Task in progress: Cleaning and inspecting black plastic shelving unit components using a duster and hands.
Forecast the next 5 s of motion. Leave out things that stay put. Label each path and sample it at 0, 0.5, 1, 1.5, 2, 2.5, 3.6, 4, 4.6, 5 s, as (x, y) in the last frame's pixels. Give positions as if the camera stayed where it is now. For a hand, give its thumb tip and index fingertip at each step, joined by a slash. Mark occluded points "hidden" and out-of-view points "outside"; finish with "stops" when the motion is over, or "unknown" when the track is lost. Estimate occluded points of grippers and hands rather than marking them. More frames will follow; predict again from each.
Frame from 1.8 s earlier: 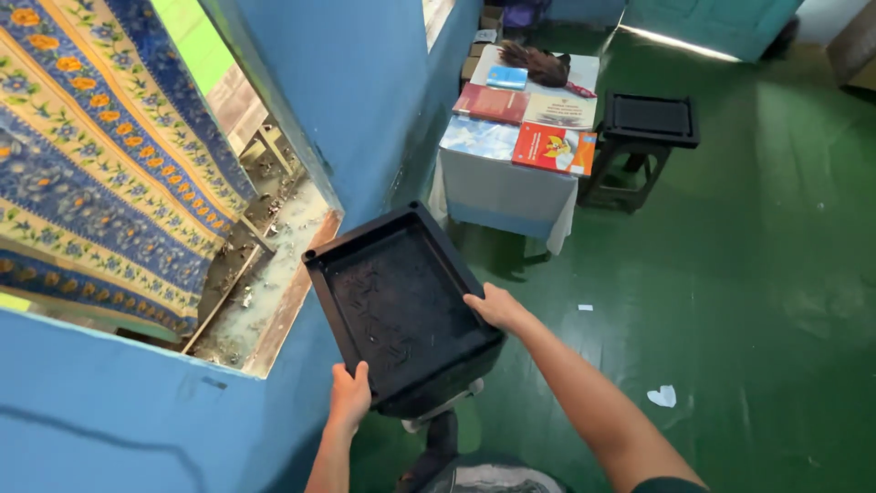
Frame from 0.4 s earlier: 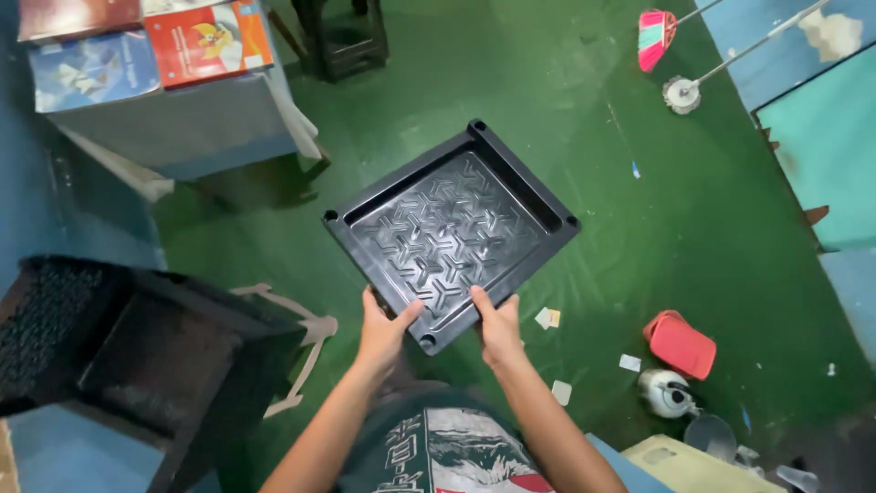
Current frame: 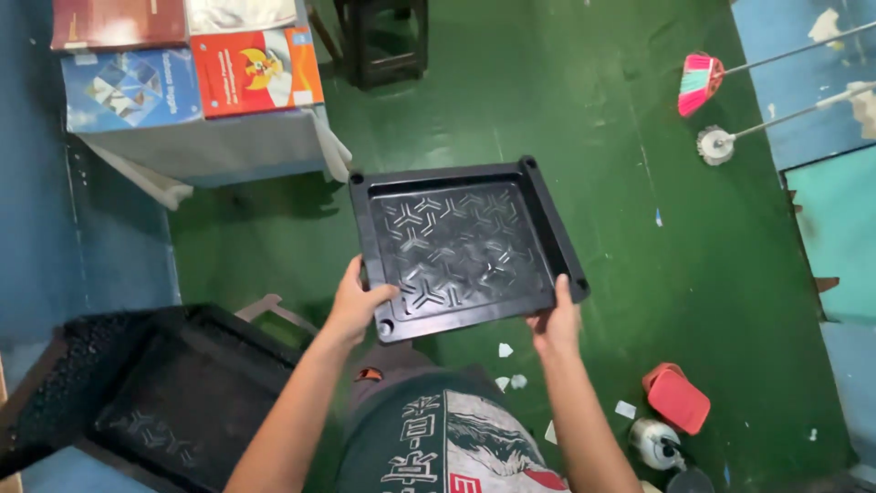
black plastic shelf tray: (468, 249) (478, 186) (456, 131) (427, 94) (393, 60) (404, 71) (462, 52) stops
left hand: (395, 290)/(379, 254) (399, 216)/(390, 203) (397, 202)/(390, 200) (376, 168)/(372, 166) (356, 123)/(345, 115) (367, 132)/(346, 131) (268, 354)/(196, 354) (405, 479)/outside outside outside
right hand: (562, 276)/(547, 276) (568, 233)/(567, 234) (546, 152)/(547, 149) (523, 129)/(530, 116) (524, 141)/(530, 131) (518, 138)/(523, 125) (359, 153)/(325, 98) (388, 317)/(349, 298) (444, 442)/(407, 443) (431, 479)/(395, 479)

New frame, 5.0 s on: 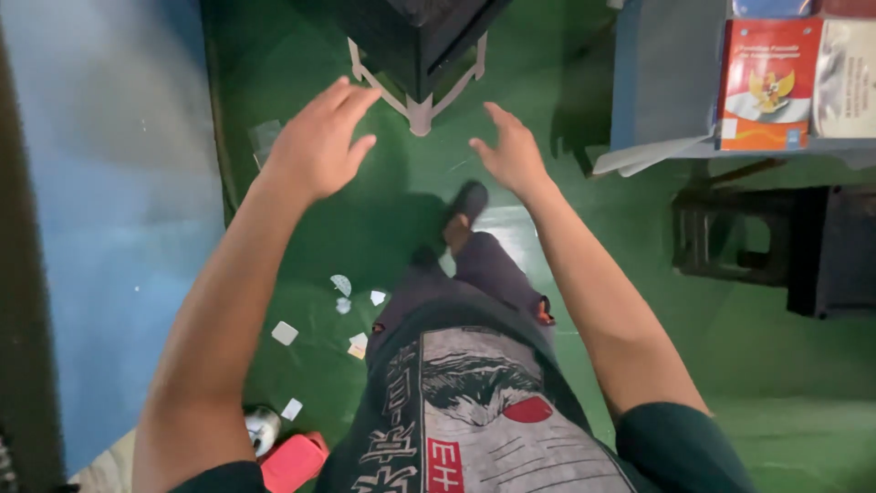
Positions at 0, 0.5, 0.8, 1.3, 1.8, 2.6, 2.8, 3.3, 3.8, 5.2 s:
black lattice side panel: (376, 30) (376, 30) outside outside (396, 19) outside outside (561, 61) (808, 435) outside
left hand: (371, 143)/(374, 92) (389, 106)/(420, 58) (399, 114)/(402, 113) (405, 97)/(419, 88) (322, 19)/outside (368, 20)/(389, 10) (372, 28)/(376, 19) (398, 61)/(414, 40) (590, 209)/(604, 200) (733, 295)/(737, 288)
right hand: (473, 144)/(488, 102) (421, 139)/(436, 86) (415, 133)/(425, 95) (417, 132)/(424, 99) (463, 154)/(475, 135) (486, 150)/(499, 143) (482, 147)/(498, 127) (522, 218)/(543, 204) (610, 435)/(635, 405) outside

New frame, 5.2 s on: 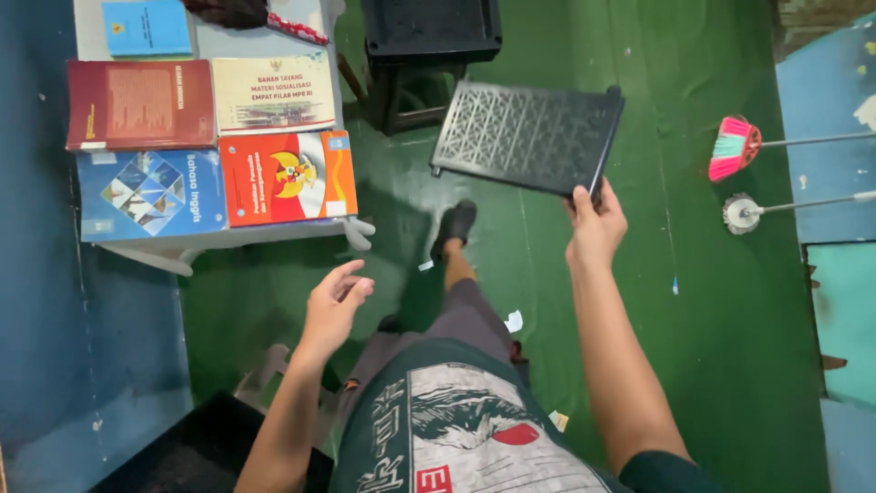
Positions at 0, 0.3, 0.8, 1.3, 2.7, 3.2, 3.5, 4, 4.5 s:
black lattice side panel: (527, 137) (488, 66) (429, 64) (412, 71) (439, 48) stops
black lattice side panel: outside outside outside outside outside outside outside outside (77, 439)
left hand: (364, 285)/(362, 263) (354, 282)/(348, 268) (380, 269)/(370, 260) (388, 270)/(376, 261) outside outside outside outside outside
right hand: (579, 189)/(593, 173) (532, 111)/(547, 96) (479, 101)/(486, 87) (464, 124)/(476, 107) outside outside (166, 481)/(138, 464) (135, 461)/(117, 432) (142, 408)/(161, 392)

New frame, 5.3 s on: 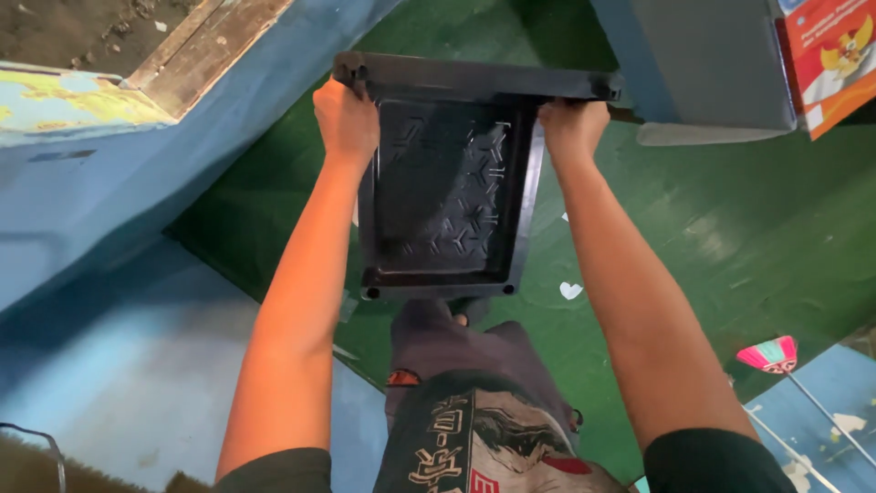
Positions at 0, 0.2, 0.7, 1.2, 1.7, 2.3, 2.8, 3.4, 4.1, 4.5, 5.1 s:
black lattice side panel: (475, 78) (477, 75) (473, 214) (644, 402) outside outside outside outside outside outside outside
left hand: (357, 82)/(357, 70) (352, 66)/(352, 47) (368, 182)/(372, 170) (558, 308)/(565, 273) (721, 434)/(725, 399) (815, 399)/(816, 365) (820, 342)/(813, 307) (814, 308)/(803, 287) (801, 319)/(788, 299) (779, 332)/(767, 312) (590, 445)/(575, 426)
right hand: (561, 90)/(562, 91) (556, 93)/(559, 92) (615, 238)/(612, 210) (730, 456)/(720, 417) outside/(759, 481) (802, 489)/(805, 470) outside outside (793, 248)/(797, 245) (761, 259)/(764, 259) (676, 307)/(685, 276)

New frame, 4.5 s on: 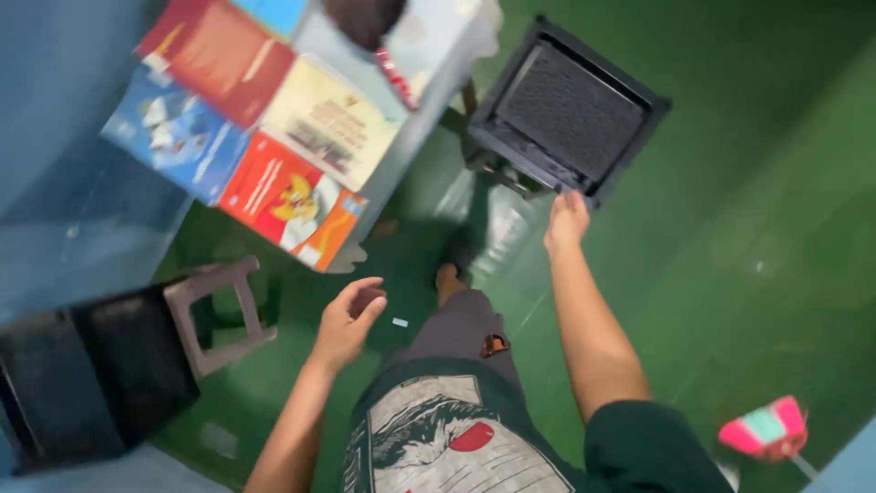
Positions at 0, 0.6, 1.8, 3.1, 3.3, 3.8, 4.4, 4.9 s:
brown feather duster: (370, 25) (370, 25) (370, 25) outside outside (208, 166) (152, 439) (164, 409)
left hand: (381, 301)/(379, 282) (208, 464)/(200, 447) outside (332, 411)/(316, 391) (340, 410)/(324, 391) (343, 428)/(327, 411) outside outside
right hand: (556, 199)/(565, 196) (261, 309)/(247, 279) (158, 421)/(136, 391) (403, 105)/(413, 71) (423, 92)/(425, 64) (354, 193)/(352, 173) (222, 377)/(212, 364) (236, 348)/(219, 334)

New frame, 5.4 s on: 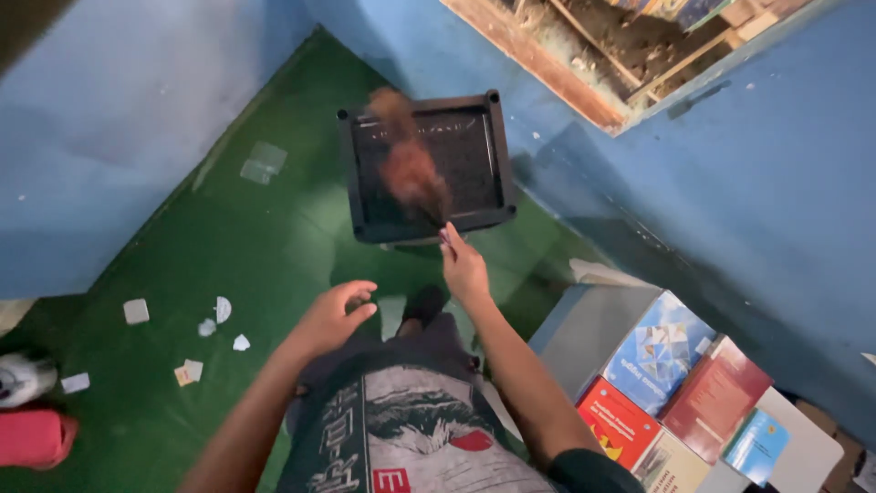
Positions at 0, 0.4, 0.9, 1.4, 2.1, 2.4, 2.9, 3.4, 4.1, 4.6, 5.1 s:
brown feather duster: (411, 167) (418, 128) (425, 158) (363, 197) (401, 209) (415, 162) (509, 124) (479, 177) (449, 156) (435, 175) (441, 195)
left hand: (371, 307)/(371, 285) (368, 282)/(368, 261) (321, 247)/(330, 228) (328, 208)/(342, 190) (328, 188)/(348, 174) (342, 172)/(363, 163) (323, 136)/(349, 129) (342, 147)/(366, 144) (349, 162)/(371, 156) (348, 164)/(371, 158) (388, 199)/(407, 198)
right hand: (443, 246)/(448, 223) (438, 224)/(443, 201) (431, 260)/(448, 242) (384, 312)/(401, 294) (361, 293)/(382, 282) (391, 253)/(409, 249) (448, 193)/(466, 197) (412, 240)/(430, 243) (388, 262)/(404, 266) (386, 294)/(401, 292) (400, 298)/(416, 303)

